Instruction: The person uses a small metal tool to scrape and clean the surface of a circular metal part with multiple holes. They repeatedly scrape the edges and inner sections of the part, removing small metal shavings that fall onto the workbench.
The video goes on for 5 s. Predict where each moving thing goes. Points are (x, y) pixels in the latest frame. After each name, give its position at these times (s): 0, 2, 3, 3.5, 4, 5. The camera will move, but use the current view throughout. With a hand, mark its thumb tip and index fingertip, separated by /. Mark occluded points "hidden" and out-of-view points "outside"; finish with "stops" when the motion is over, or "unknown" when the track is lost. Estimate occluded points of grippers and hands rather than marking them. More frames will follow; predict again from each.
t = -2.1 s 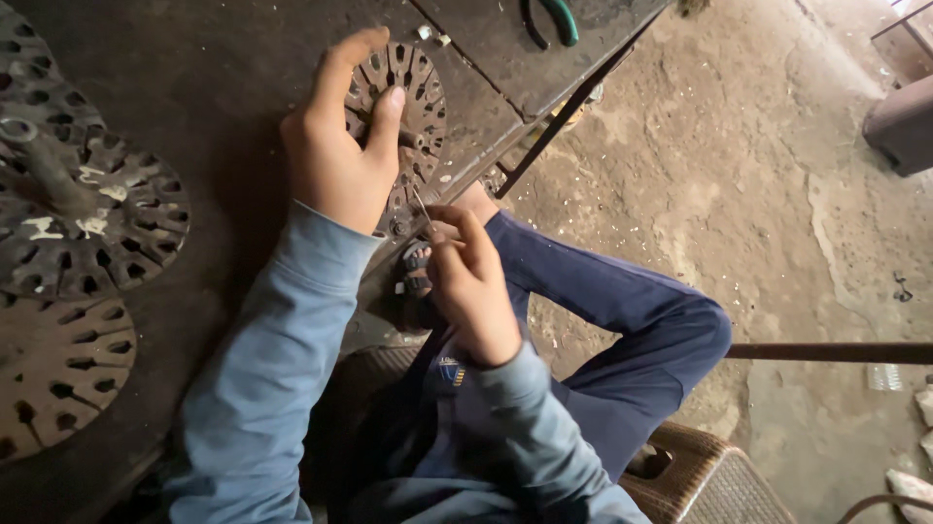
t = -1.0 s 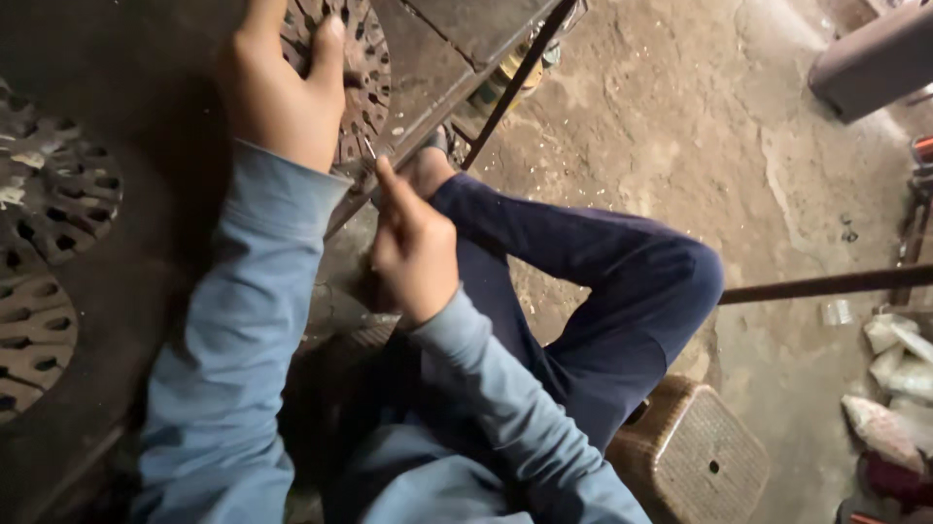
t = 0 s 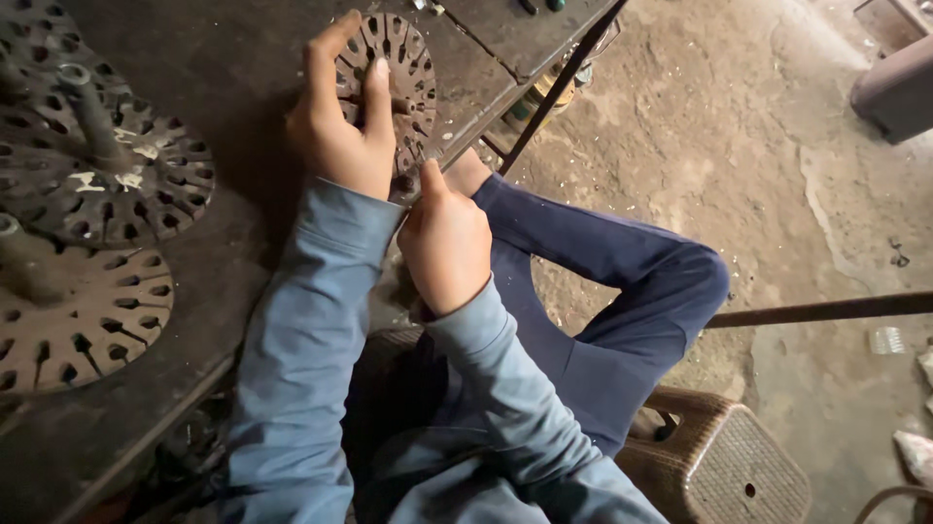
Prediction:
small slotted metal stator disc with shaft: (385, 99) hidden hidden hidden (410, 99) (409, 106)
thin metal scraping tool: (423, 160) (437, 162) (466, 145) (446, 146) (448, 152) (437, 163)
right hand: (426, 205)/(424, 165) (467, 192)/(450, 170) (498, 190)/(480, 147) (470, 160)/(454, 147) (476, 179)/(456, 152) (466, 184)/(451, 167)

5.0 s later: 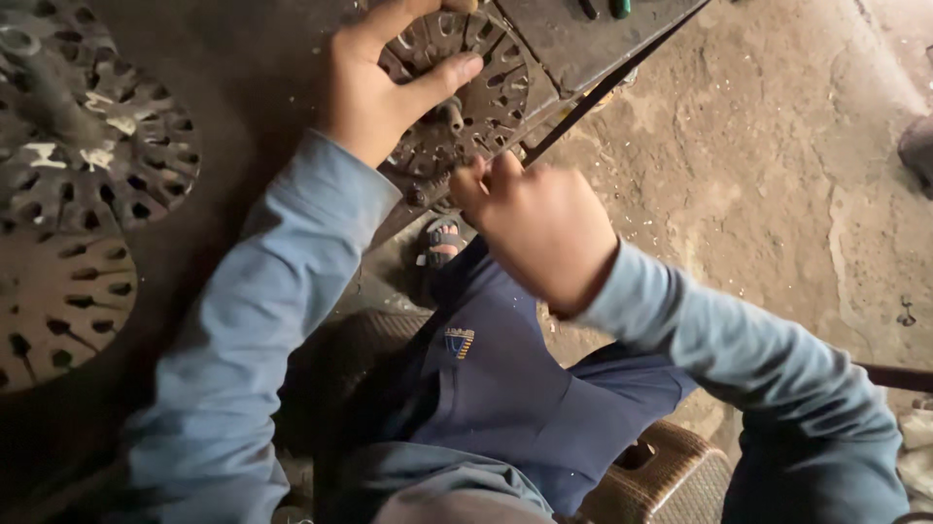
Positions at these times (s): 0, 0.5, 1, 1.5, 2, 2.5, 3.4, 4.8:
small slotted metal stator disc with shaft: (445, 95) (448, 82) (453, 82) (460, 74) (459, 75) (458, 74) (446, 88) (446, 76)
thin metal scraping tool: (464, 163) (475, 130) (479, 138) (485, 148) (480, 142) (482, 150) (488, 155) (473, 145)
left hand: (471, 60)/(458, 5) (469, 52)/outside (467, 59)/(458, 3) (475, 47)/outside (475, 44)/outside (475, 51)/outside stops
right hand: (490, 192)/(478, 171) (530, 174)/(481, 146) (508, 200)/(493, 166) (515, 212)/(495, 166) (505, 174)/(496, 164) (499, 179)/(494, 167) (522, 208)/(497, 169) (499, 187)/(480, 158)

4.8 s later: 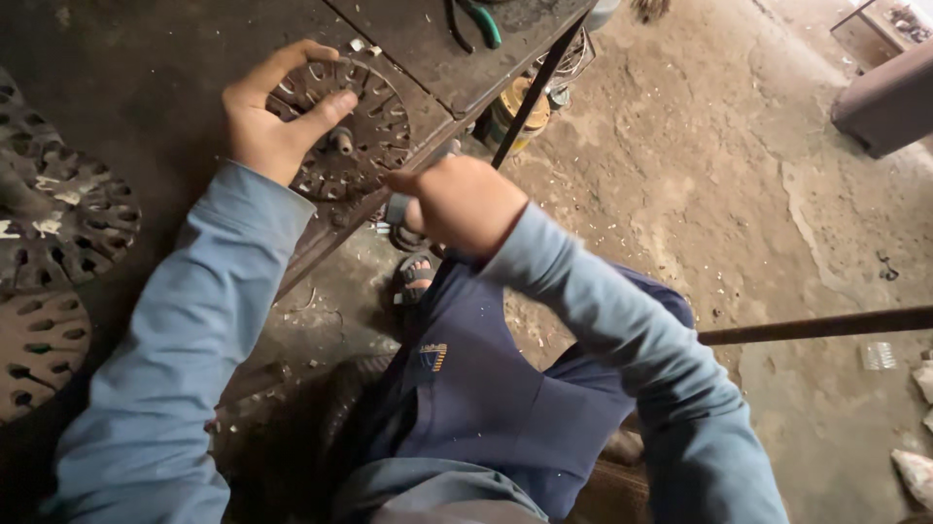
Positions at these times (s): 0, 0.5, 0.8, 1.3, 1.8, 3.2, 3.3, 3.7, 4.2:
thin metal scraping tool: (382, 178) (393, 170) (401, 184) (387, 175) (396, 179) (421, 199) (418, 199) (421, 200) (401, 190)
right hand: (414, 207)/(391, 188) (428, 214)/(407, 191) (425, 199)/(416, 192) (414, 214)/(393, 196) (427, 220)/(399, 187) (439, 237)/(403, 188) (429, 236)/(398, 178) (441, 237)/(398, 182) (450, 218)/(403, 179)

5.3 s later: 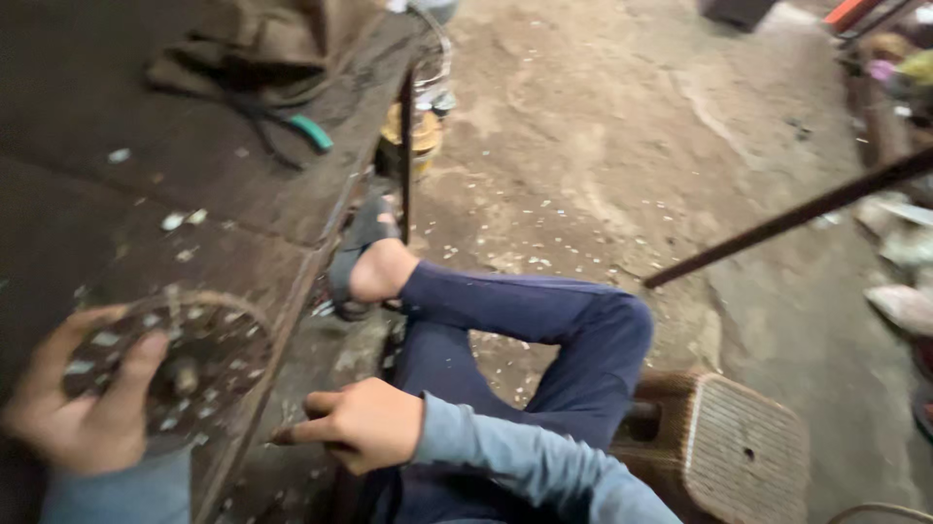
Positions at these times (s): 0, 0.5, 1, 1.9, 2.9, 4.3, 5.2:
small slotted metal stator disc with shaft: (178, 370) (167, 366) (164, 372) (154, 385) (144, 389) (153, 378) (155, 376)
thin metal scraping tool: (274, 440) (299, 368) (281, 377) (239, 361) (261, 374) (243, 380) (253, 380)
left hand: (155, 340)/(119, 329) (131, 344)/(80, 326) (135, 344)/(86, 333) (128, 349)/(76, 341) (121, 354)/(66, 346) (121, 344)/(77, 336) (130, 343)/(88, 335)
right hand: (338, 447)/(278, 436) (325, 389)/(302, 363) (302, 393)/(281, 368) (286, 383)/(268, 372) (316, 393)/(278, 374) (256, 387)/(265, 402) (268, 389)/(265, 402)

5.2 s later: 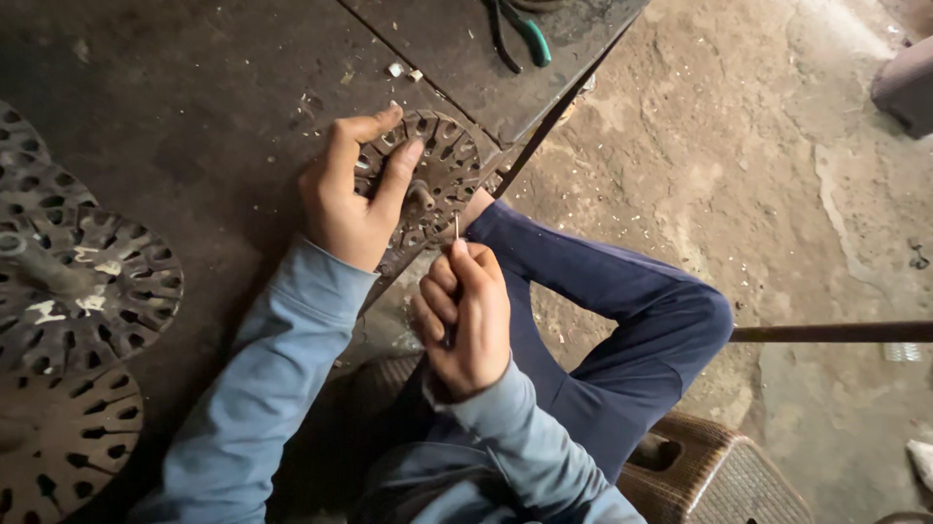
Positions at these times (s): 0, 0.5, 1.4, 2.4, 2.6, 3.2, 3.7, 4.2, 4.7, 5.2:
thin metal scraping tool: (456, 230) (449, 222) (450, 236) (472, 227) (473, 226) (471, 229) (477, 231) (478, 219) (486, 227) (494, 236)
right hand: (464, 243)/(457, 253) (438, 230)/(444, 241) (452, 257)/(460, 267) (485, 250)/(484, 240) (498, 256)/(491, 245) (484, 238)/(481, 245) (492, 241)/(489, 246) (503, 252)/(491, 222) (486, 289)/(471, 260) (498, 271)/(477, 226)

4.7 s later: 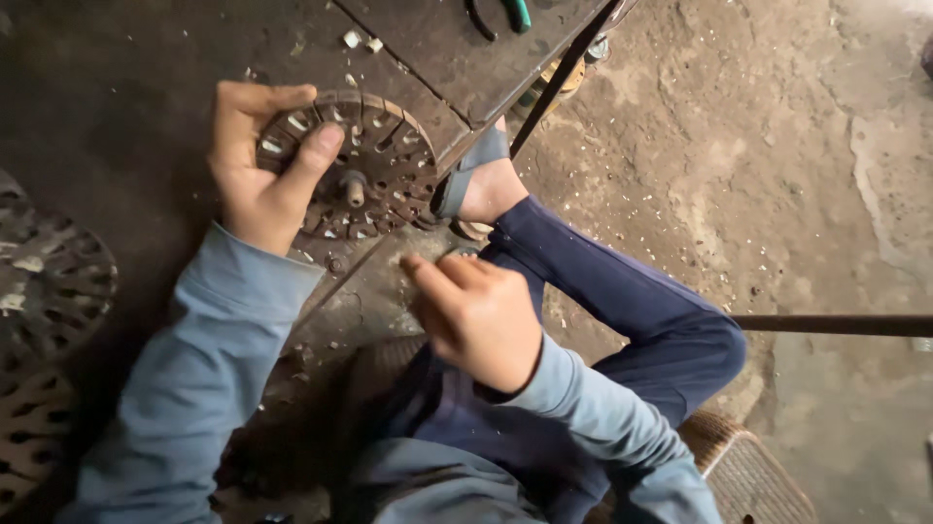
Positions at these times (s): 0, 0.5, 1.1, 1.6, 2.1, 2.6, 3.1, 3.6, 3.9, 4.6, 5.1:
thin metal scraping tool: (431, 221) (439, 231) (438, 181) (399, 263) (391, 249) (395, 239) (390, 236) (392, 246) (407, 260) (390, 226) (381, 232)
left hand: (332, 129)/(295, 107) (341, 130)/(306, 107) (359, 131)/(332, 97) (343, 138)/(295, 97) (340, 138)/(315, 92) (355, 133)/(322, 95) (350, 134)/(316, 95) stops
right hand: (427, 291)/(405, 260) (444, 269)/(418, 220) (450, 227)/(442, 219) (451, 318)/(411, 269) (420, 290)/(402, 248) (429, 295)/(396, 245) (433, 286)/(394, 240) (447, 285)/(396, 240) (418, 287)/(396, 244) (413, 297)/(387, 233) (405, 293)/(377, 242)

